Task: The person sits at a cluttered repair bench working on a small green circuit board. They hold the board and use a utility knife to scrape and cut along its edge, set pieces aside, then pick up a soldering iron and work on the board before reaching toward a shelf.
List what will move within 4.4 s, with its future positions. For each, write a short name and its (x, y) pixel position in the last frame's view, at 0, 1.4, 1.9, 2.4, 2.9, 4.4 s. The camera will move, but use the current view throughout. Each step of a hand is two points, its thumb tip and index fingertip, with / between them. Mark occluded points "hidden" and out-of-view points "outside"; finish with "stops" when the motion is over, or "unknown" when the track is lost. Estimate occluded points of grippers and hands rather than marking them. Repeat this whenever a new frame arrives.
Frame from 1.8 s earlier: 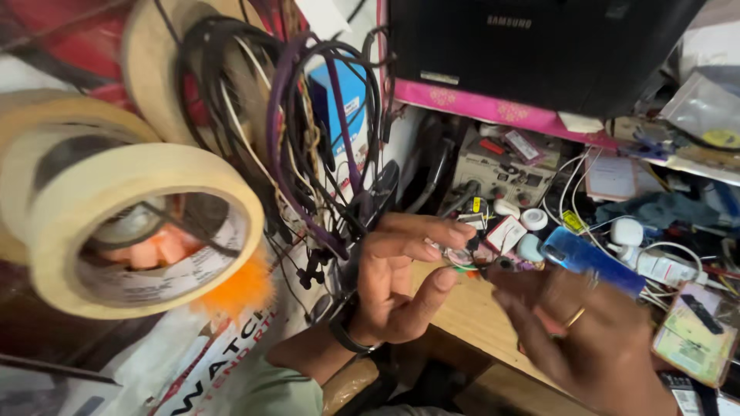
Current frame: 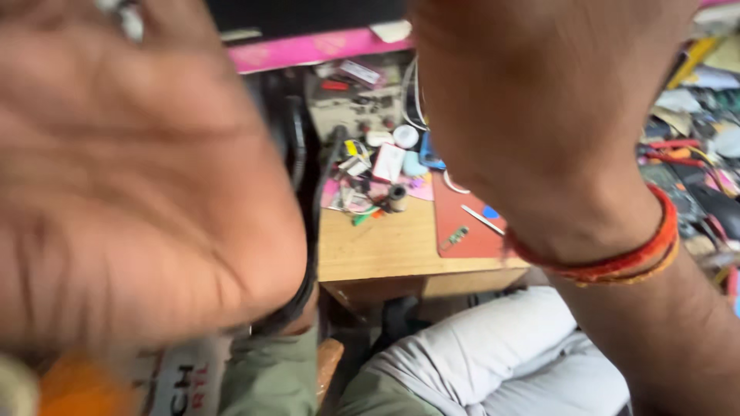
left hand: (132, 160)/(54, 57) (476, 248)/(486, 246) (476, 251)/(487, 248) (478, 254)/(489, 250) (477, 253)/(488, 248) (478, 259)/(483, 250)
right hand: (463, 44)/outside (499, 276)/(528, 260) (497, 280)/(534, 263) (499, 278)/(537, 270) (491, 279)/(500, 275) (487, 277)/(499, 279)

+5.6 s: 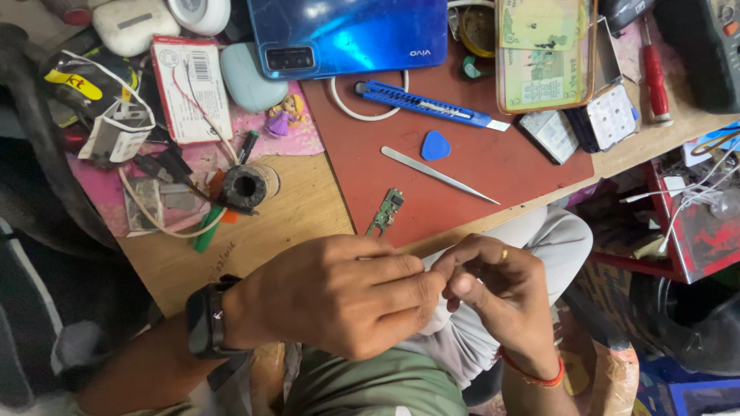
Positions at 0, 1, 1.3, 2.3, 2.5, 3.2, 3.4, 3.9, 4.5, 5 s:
small green circuit board: (386, 213) (386, 213) (381, 213) (418, 233) (419, 233) (419, 245) (423, 243) (433, 230) (433, 227) (432, 223)
small silver metal shield: hidden (439, 236) (439, 233) (424, 225) (425, 228) (423, 237) (428, 235) hidden hidden hidden
left hand: (428, 296)/(424, 289) (365, 221)/(394, 176) (379, 239)/(384, 187) (416, 252)/(425, 211) (419, 252)/(427, 214) (411, 241)/(425, 214) (415, 239)/(427, 204) (431, 239)/(443, 212) (443, 212)/(460, 189) (438, 212)/(458, 176)
right hand: (454, 275)/(448, 271) (449, 241)/(453, 235) (449, 234)/(451, 232) (436, 231)/(442, 227) (436, 234)/(444, 229) (438, 228)/(437, 228) (443, 229)/(456, 222) (448, 223)/(450, 211) (457, 209)/(460, 197) (460, 202)/(456, 192)

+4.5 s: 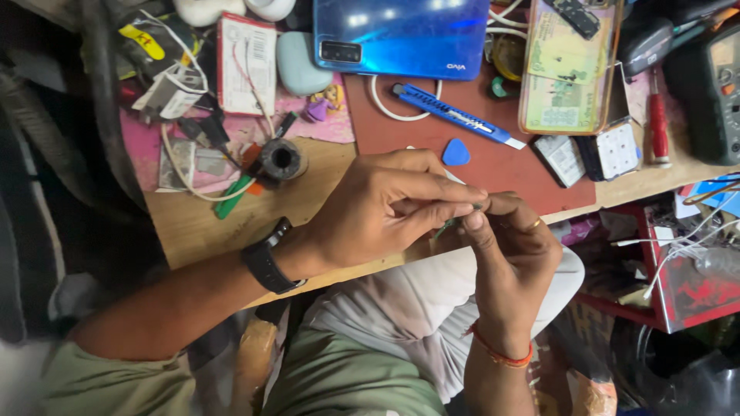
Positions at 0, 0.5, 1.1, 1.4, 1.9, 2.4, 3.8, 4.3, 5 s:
small green circuit board: (452, 221) (452, 226) (420, 259) (396, 303) (367, 312) (347, 290) (363, 297) (354, 303) (338, 315)
small silver metal shield: hidden hidden (434, 246) (414, 294) hidden hidden hidden hidden (344, 314)
solder wire spool: (282, 159) (282, 159) (282, 159) (282, 159) (282, 159) (282, 159) (293, 279) (308, 303) (307, 296)
left hand: (460, 212)/(479, 192) (455, 212)/(481, 178) (435, 240)/(474, 207) (385, 342)/(377, 286) (363, 338)/(369, 322) (354, 308)/(355, 306) (372, 318)/(371, 291) (372, 320)/(372, 309) (247, 333)/(229, 369)
right hand: (470, 215)/(473, 205) (473, 209)/(470, 200) (449, 250)/(447, 232) (426, 300)/(421, 294) (389, 325)/(393, 315) (427, 210)/(433, 219) (315, 296)/(286, 262) (330, 318)/(293, 289) (500, 229)/(512, 224)

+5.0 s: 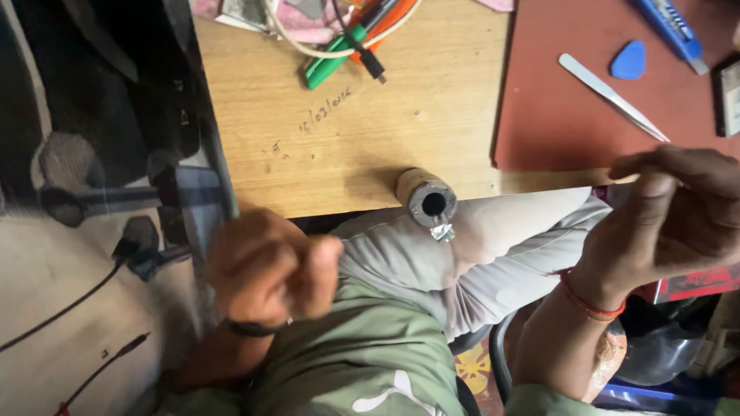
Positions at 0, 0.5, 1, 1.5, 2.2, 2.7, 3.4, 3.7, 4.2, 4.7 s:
metal tweezers: (613, 98) (613, 98) (682, 315) hidden hidden (637, 391) (425, 368) (389, 328) (371, 307) (366, 303)
black hot air gun with hose: hidden hidden hidden hidden outside (436, 70) (368, 280) (285, 269) (396, 318) (393, 299)
left hand: (327, 233)/(297, 272) (309, 163)/(302, 193) outside outside outside (324, 148)/(299, 131) (438, 310)/(469, 303) (405, 269)/(323, 154) (459, 278)/(473, 235) (462, 271)/(480, 204)
right hand: (649, 163)/(662, 159) (640, 123)/(662, 120) outside/(730, 325) (518, 221)/(535, 210) (574, 247)/(548, 233) (614, 288)/(655, 310) (393, 405)/(457, 330) (492, 314)/(472, 290) (376, 275)/(368, 265) (379, 280)/(373, 262)

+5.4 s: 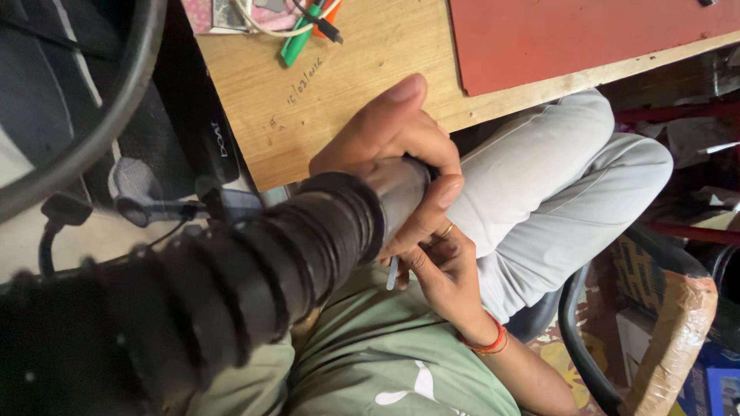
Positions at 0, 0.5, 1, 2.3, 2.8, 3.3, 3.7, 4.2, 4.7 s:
black hot air gun with hose: (387, 196) (364, 198) (354, 202) (361, 196) (367, 198) (375, 203) (361, 195) (381, 202) (376, 198)
left hand: (453, 178)/(410, 74) (442, 184)/(388, 57) (440, 185)/(376, 70) (435, 173)/(379, 69) (442, 181)/(394, 68) (454, 182)/(427, 75) (439, 177)/(395, 72) (455, 173)/(434, 77) (454, 177)/(430, 64)
right hand: (401, 245)/(394, 237) (405, 240)/(398, 221) (405, 239)/(398, 221) (406, 237)/(398, 221) (407, 240)/(399, 226) (407, 242)/(402, 230) (405, 239)/(398, 220) (409, 239)/(404, 229) (408, 239)/(400, 221)

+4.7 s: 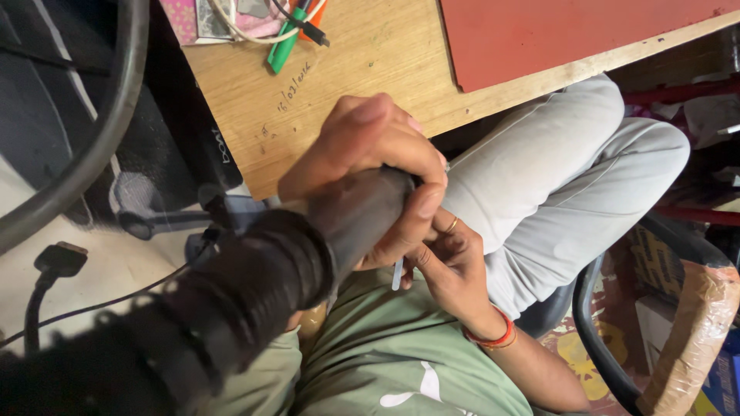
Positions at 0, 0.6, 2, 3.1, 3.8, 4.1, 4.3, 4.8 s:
metal tweezers: (398, 270) (398, 273) (401, 268) (402, 269) (406, 246) (451, 221) (538, 135) (584, 100)
black hot air gun with hose: (356, 211) (353, 220) (340, 224) (347, 228) (314, 240) (262, 269) (232, 295) (269, 266)
tiny metal connector: hidden hidden hidden hidden hidden (468, 157) (557, 56) (543, 8)
left hand: (443, 182)/(397, 74) (443, 194)/(381, 107) (435, 191)/(363, 112) (446, 193)/(399, 105) (420, 203)/(345, 106) (386, 244)/(277, 152) (356, 310)/(194, 180) (241, 338)/(139, 207)
right hand: (407, 240)/(400, 221) (409, 241)/(400, 218) (409, 242)/(400, 222) (410, 242)/(401, 222) (407, 239)/(397, 218) (448, 233)/(439, 211) (533, 150)/(522, 132) (589, 112)/(576, 100)

